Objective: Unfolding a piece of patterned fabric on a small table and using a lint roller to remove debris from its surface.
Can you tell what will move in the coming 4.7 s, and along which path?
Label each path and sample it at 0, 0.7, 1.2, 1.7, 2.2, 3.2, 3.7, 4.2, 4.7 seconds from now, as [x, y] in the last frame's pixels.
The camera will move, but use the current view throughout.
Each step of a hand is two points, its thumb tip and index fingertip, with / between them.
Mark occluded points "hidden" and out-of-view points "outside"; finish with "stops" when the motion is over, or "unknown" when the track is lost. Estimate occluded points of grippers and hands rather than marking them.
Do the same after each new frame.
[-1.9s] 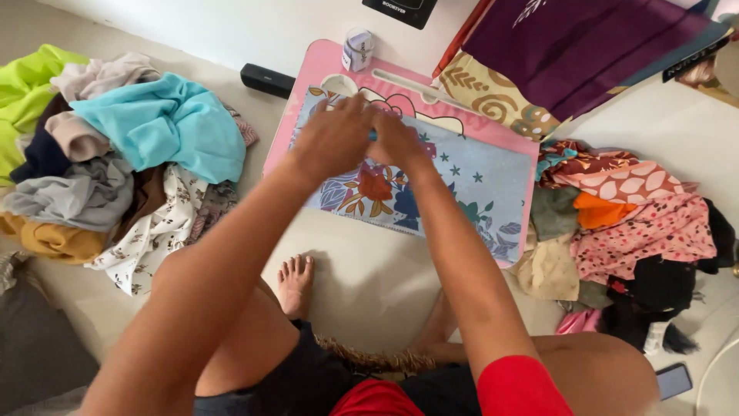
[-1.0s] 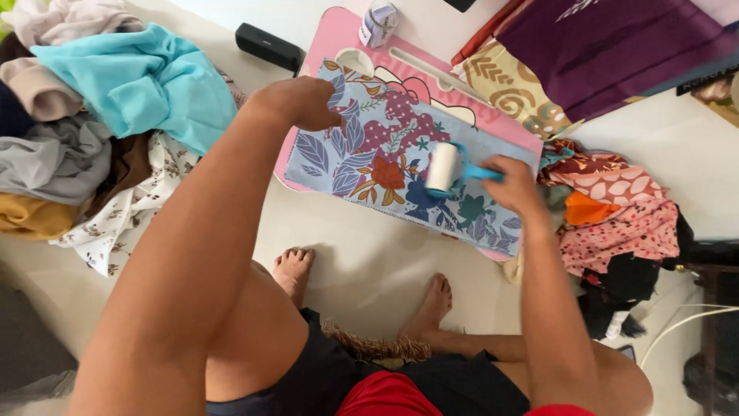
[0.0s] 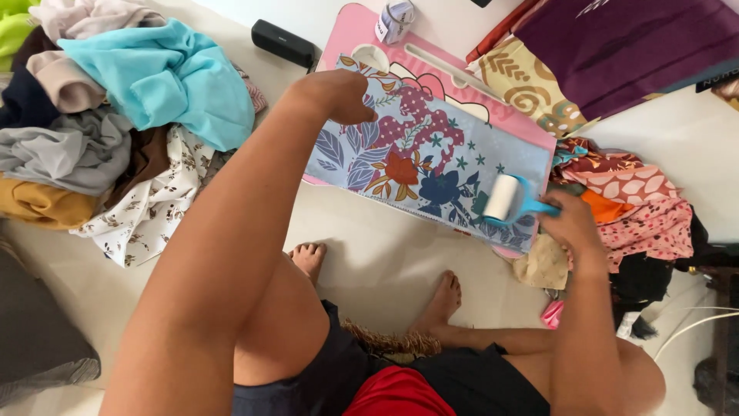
blue lint roller: [520, 202] [397, 162] [352, 140] [498, 219] [520, 207] [526, 176] [449, 131] [513, 139] [553, 218]
left hand: [366, 118]/[350, 106] [361, 111]/[345, 94] [334, 115]/[346, 74] [376, 176]/[374, 133] [369, 184]/[371, 140] [375, 170]/[378, 134] [377, 125]/[379, 99] [375, 144]/[375, 109] [388, 143]/[382, 112]
right hand: [545, 218]/[542, 203] [419, 181]/[417, 163] [384, 161]/[378, 145] [522, 236]/[518, 223] [529, 234]/[530, 215] [549, 193]/[544, 175] [472, 144]/[465, 126] [534, 151]/[530, 133] [556, 242]/[565, 228]

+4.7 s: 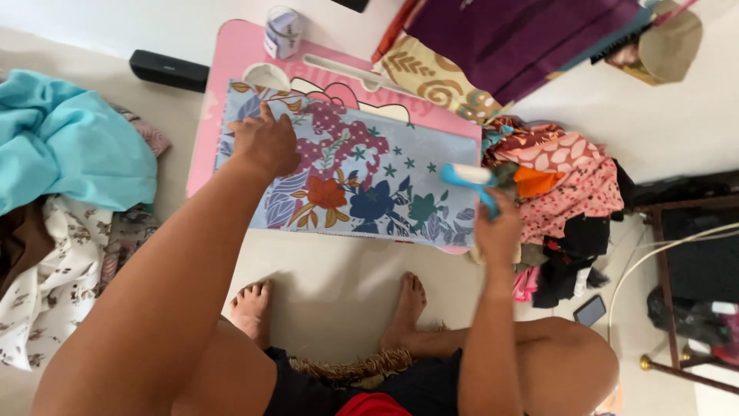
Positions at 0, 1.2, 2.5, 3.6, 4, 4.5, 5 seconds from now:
blue lint roller: [473, 183] [415, 109] [289, 118] [483, 145] [379, 130] [408, 145] [401, 154]
left hand: [292, 152]/[277, 121] [273, 145]/[257, 135] [244, 130]/[230, 128] [251, 139]/[246, 135] [249, 139]/[244, 135] [248, 136]/[239, 132] [253, 140]/[241, 137]
right hand: [481, 205]/[486, 189] [425, 130]/[427, 118] [302, 134]/[306, 119] [504, 151]/[496, 138] [408, 141]/[396, 122] [439, 155]/[425, 140] [431, 161]/[419, 147]

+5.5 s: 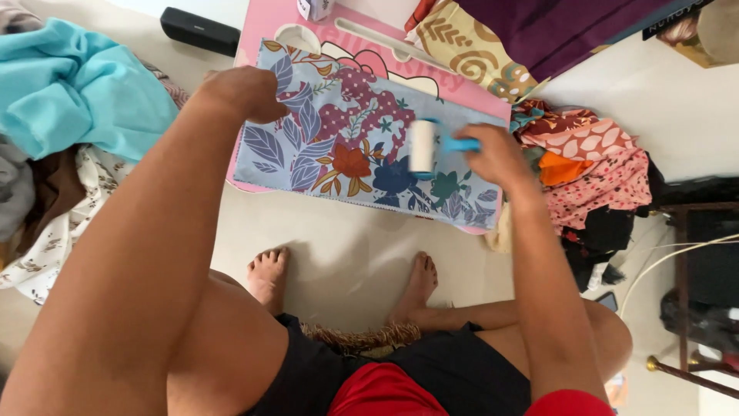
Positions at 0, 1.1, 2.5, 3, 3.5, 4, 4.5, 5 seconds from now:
blue lint roller: [436, 146] [481, 182] [463, 137] [310, 71] [508, 134] [361, 105] [413, 127] [435, 154]
left hand: [281, 114]/[262, 105] [265, 123]/[250, 112] [294, 102]/[278, 94] [273, 76]/[261, 22] [276, 88]/[270, 44] [292, 69]/[278, 23] [297, 57]/[285, 17] [301, 60]/[290, 20]
right hand: [470, 157]/[455, 138] [511, 195]/[498, 175] [491, 154]/[485, 131] [341, 86]/[323, 65] [537, 146]/[525, 125] [392, 119]/[383, 99] [445, 141]/[432, 117] [466, 169]/[456, 147]

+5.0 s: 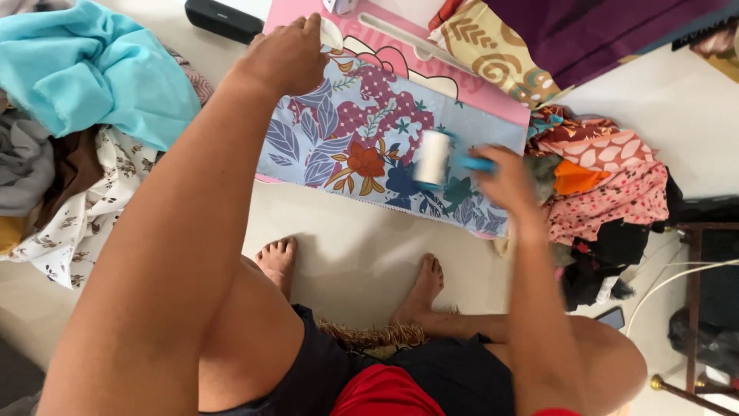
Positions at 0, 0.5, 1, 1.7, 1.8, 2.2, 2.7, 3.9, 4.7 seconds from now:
blue lint roller: [448, 161] [390, 151] [496, 239] [504, 133] [503, 146] [494, 241] [517, 132] [489, 121] [456, 169]
left hand: [320, 56]/[312, 14] [324, 79]/[316, 45] [390, 148]/[387, 125] [419, 215]/[426, 213] [418, 215]/[426, 213] [424, 215]/[427, 207] [418, 216]/[421, 209] [403, 216]/[413, 209] [392, 217]/[391, 205]
right hand: [478, 178]/[469, 155] [421, 168]/[410, 146] [510, 265]/[515, 247] [507, 157]/[511, 144] [504, 173]/[509, 161] [499, 264]/[501, 251] [513, 160]/[521, 148] [484, 149]/[494, 137] [456, 190]/[464, 180]

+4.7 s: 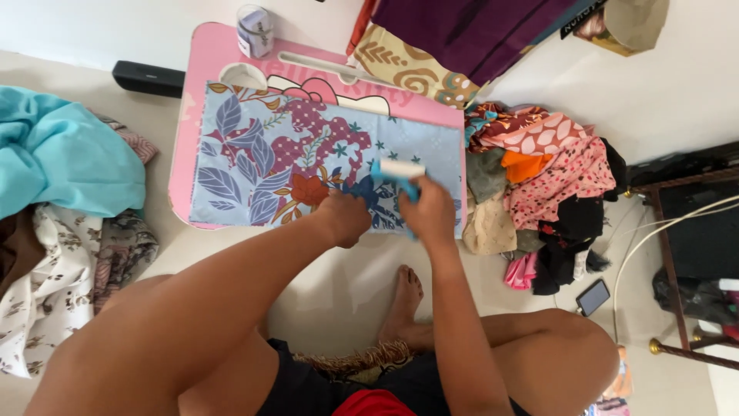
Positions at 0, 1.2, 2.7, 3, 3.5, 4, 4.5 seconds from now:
blue lint roller: [400, 177] [691, 62] [641, 54] stops
left hand: [352, 235]/[349, 224] [287, 129]/[278, 102] [266, 97]/[266, 74] [266, 93]/[259, 68] [239, 84]/[229, 73] [204, 69]/[200, 61] [202, 72]/[199, 63]
right hand: [404, 197]/[410, 185] [684, 108]/[713, 91] [446, 130]/[444, 109] [443, 131]/[446, 124] [449, 139]/[451, 132] [461, 137]/[462, 129] [458, 134]/[462, 123]

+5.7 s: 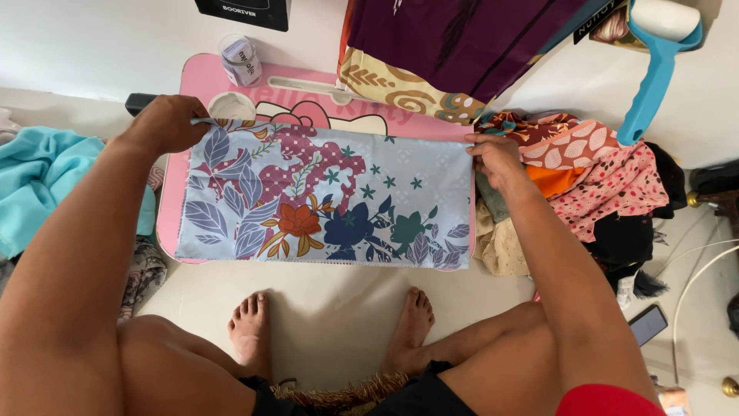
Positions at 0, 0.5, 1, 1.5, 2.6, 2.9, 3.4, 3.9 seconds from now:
light blue floral fabric: [330, 196] [327, 198] [328, 199] [330, 197] [324, 175] stops
left hand: [201, 128]/[200, 120] [202, 127]/[201, 118] [202, 123]/[204, 115] [198, 122]/[195, 115] [173, 230]/[173, 226] [176, 242]/[177, 235] [179, 228]/[174, 216] [253, 196]/[223, 162]
right hand: [471, 151]/[467, 137] [466, 150]/[464, 142] [459, 157]/[457, 147] [472, 157]/[470, 145] [469, 243]/[463, 240] [467, 251]/[459, 253] [464, 251]/[459, 247] [422, 204]/[444, 178]

